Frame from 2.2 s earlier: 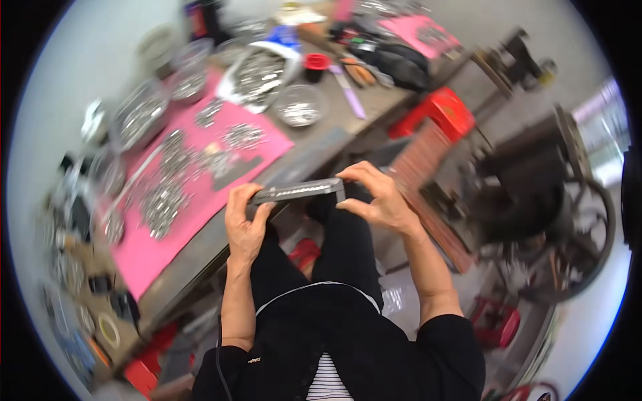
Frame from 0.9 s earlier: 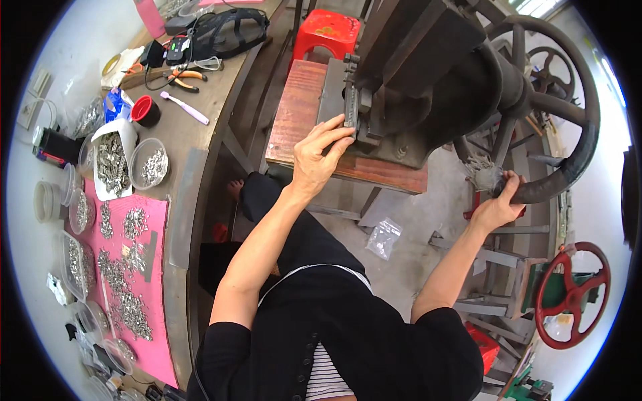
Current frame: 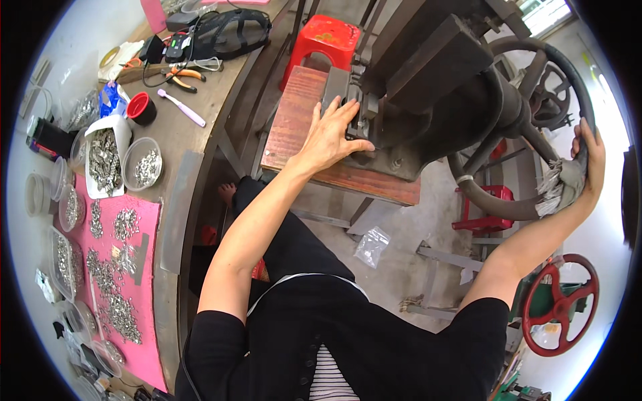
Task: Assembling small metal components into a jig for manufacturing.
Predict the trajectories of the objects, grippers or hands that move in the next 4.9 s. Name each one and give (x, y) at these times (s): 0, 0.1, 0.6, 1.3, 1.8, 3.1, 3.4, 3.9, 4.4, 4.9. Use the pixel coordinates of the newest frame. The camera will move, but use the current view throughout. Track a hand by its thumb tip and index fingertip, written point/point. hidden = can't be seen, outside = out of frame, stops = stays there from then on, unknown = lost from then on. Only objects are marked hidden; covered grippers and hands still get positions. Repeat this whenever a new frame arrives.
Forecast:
hinged steel jig: (354, 103) (356, 103) (353, 109) (354, 109) (356, 114) (158, 288) (156, 287) (160, 294) (156, 299) (157, 300)
large black press handwheel: (524, 125) (524, 126) (521, 122) (521, 126) (522, 125) (511, 162) stops
silver watch band segment: hidden hidden hidden hidden hidden hidden (134, 334) (134, 334) (139, 325) (112, 267)
left hand: (369, 149)/(354, 104) (370, 148)/(356, 103) (370, 145)/(353, 101) (351, 123)/(342, 95) (348, 113)/(358, 79) (162, 298)/(151, 294) (162, 300)/(149, 298) (172, 345)/(171, 332) (166, 303)/(139, 311) (166, 305)/(142, 311)
right hand: (582, 117)/(578, 128) (582, 115)/(579, 125) (558, 165)/(561, 167) (563, 154)/(572, 154) (580, 90)/(589, 83) (173, 272)/(149, 262) (167, 270)/(144, 258) (169, 271)/(150, 259) (160, 275)/(150, 272) (130, 194)/(125, 187)

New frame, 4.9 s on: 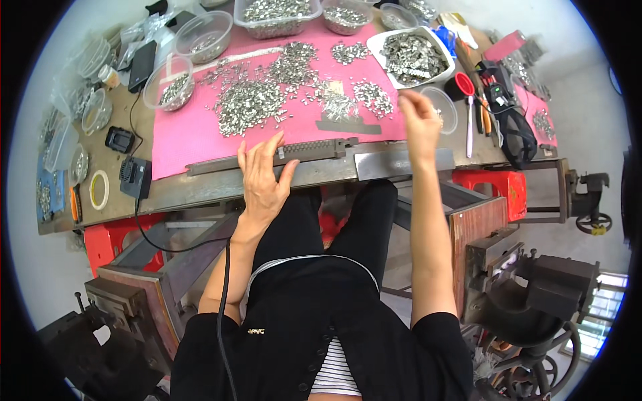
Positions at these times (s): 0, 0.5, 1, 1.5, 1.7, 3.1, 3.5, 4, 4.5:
silver watch band segment: (370, 101) (414, 72) stops
left hand: (293, 161)/(280, 133) (356, 118)/(370, 103) (356, 110)/(358, 106) (358, 109)/(360, 104) (358, 108)/(357, 103) (311, 137)/(311, 133) (311, 149)/(311, 142) (297, 137)/(305, 130) (301, 137)/(306, 124)
right hand: (402, 98)/(404, 90) (385, 122)/(383, 113) (373, 119)/(372, 112) (374, 122)/(376, 119) (375, 123)/(378, 119) (366, 119)/(368, 116) (371, 119)/(370, 114) (357, 125)/(358, 121) (331, 147)/(329, 141)

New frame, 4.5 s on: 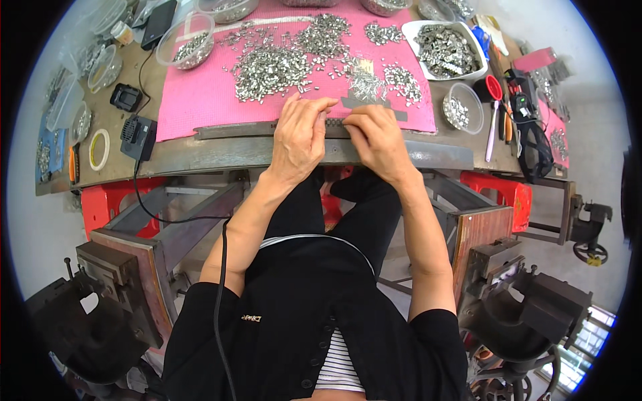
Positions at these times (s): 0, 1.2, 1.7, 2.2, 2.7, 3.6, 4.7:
left hand: (323, 113)/(331, 100) (257, 103)/(255, 99) (292, 116)/(294, 113) (302, 127)/(300, 121) (302, 126)/(301, 121) (286, 109)/(278, 88) (279, 103)/(278, 99)
right hand: (353, 127)/(352, 120) (392, 113)/(394, 110) (391, 116)/(391, 109) (376, 122)/(380, 119) (359, 129)/(358, 123) (349, 126)/(357, 116) (304, 95)/(300, 92)

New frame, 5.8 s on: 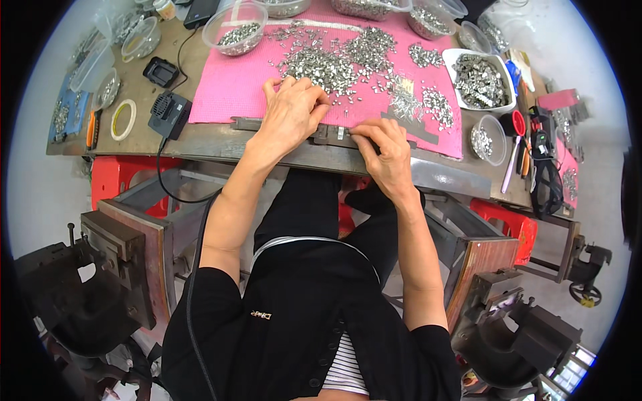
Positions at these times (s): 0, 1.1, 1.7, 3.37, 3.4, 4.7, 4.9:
left hand: (325, 106)/(322, 103) (352, 136)/(351, 129) (320, 97)/(317, 93) (365, 136)/(363, 131) (364, 136)/(363, 131) (339, 110)/(339, 106) (366, 135)/(366, 131)
right hand: (357, 135)/(357, 129) (366, 134)/(370, 129) (351, 110)/(348, 105) (392, 134)/(393, 127) (393, 134)/(394, 126) (405, 132)/(408, 127) (405, 133)/(407, 128)

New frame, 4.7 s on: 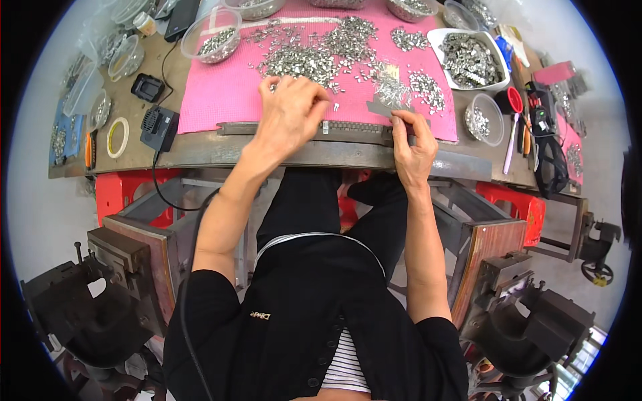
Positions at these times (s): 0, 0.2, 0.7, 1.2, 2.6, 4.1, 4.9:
left hand: (323, 104)/(323, 100) (353, 127)/(353, 122) (345, 114)/(353, 96) (334, 120)/(337, 101) (325, 99)/(323, 94) (329, 128)/(327, 118) (331, 124)/(326, 118)
right hand: (394, 120)/(396, 114) (394, 121)/(395, 115) (393, 120)/(394, 114) (374, 93)/(371, 84) (369, 103)/(364, 98) (351, 113)/(354, 109) (352, 109)/(349, 103)

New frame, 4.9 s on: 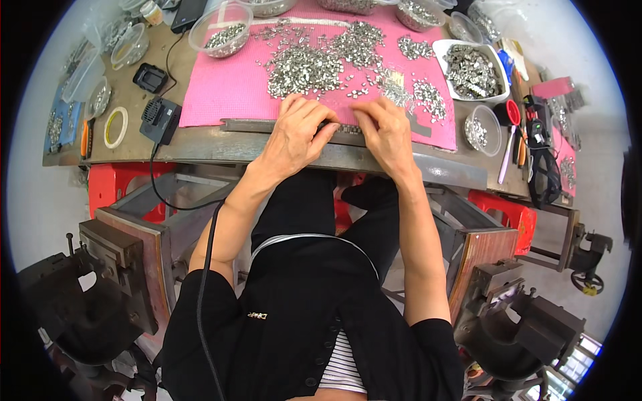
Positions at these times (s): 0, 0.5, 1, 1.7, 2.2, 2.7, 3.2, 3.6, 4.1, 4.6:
left hand: (335, 127)/(331, 121) (338, 103)/(336, 100) (346, 93)/(343, 86) (347, 90)/(347, 86) (352, 92)/(352, 86) (354, 131)/(354, 124) (350, 131)/(350, 125) (355, 130)/(353, 124) (357, 129)/(358, 120) (348, 98)/(355, 78)
right hand: (357, 114)/(354, 107) (360, 105)/(361, 101) (362, 104)/(365, 102) (357, 125)/(359, 122) (368, 98)/(370, 96) (365, 95)/(370, 92) (366, 99)/(369, 96) (363, 97)/(368, 93) (371, 130)/(376, 124) (372, 134)/(375, 125)

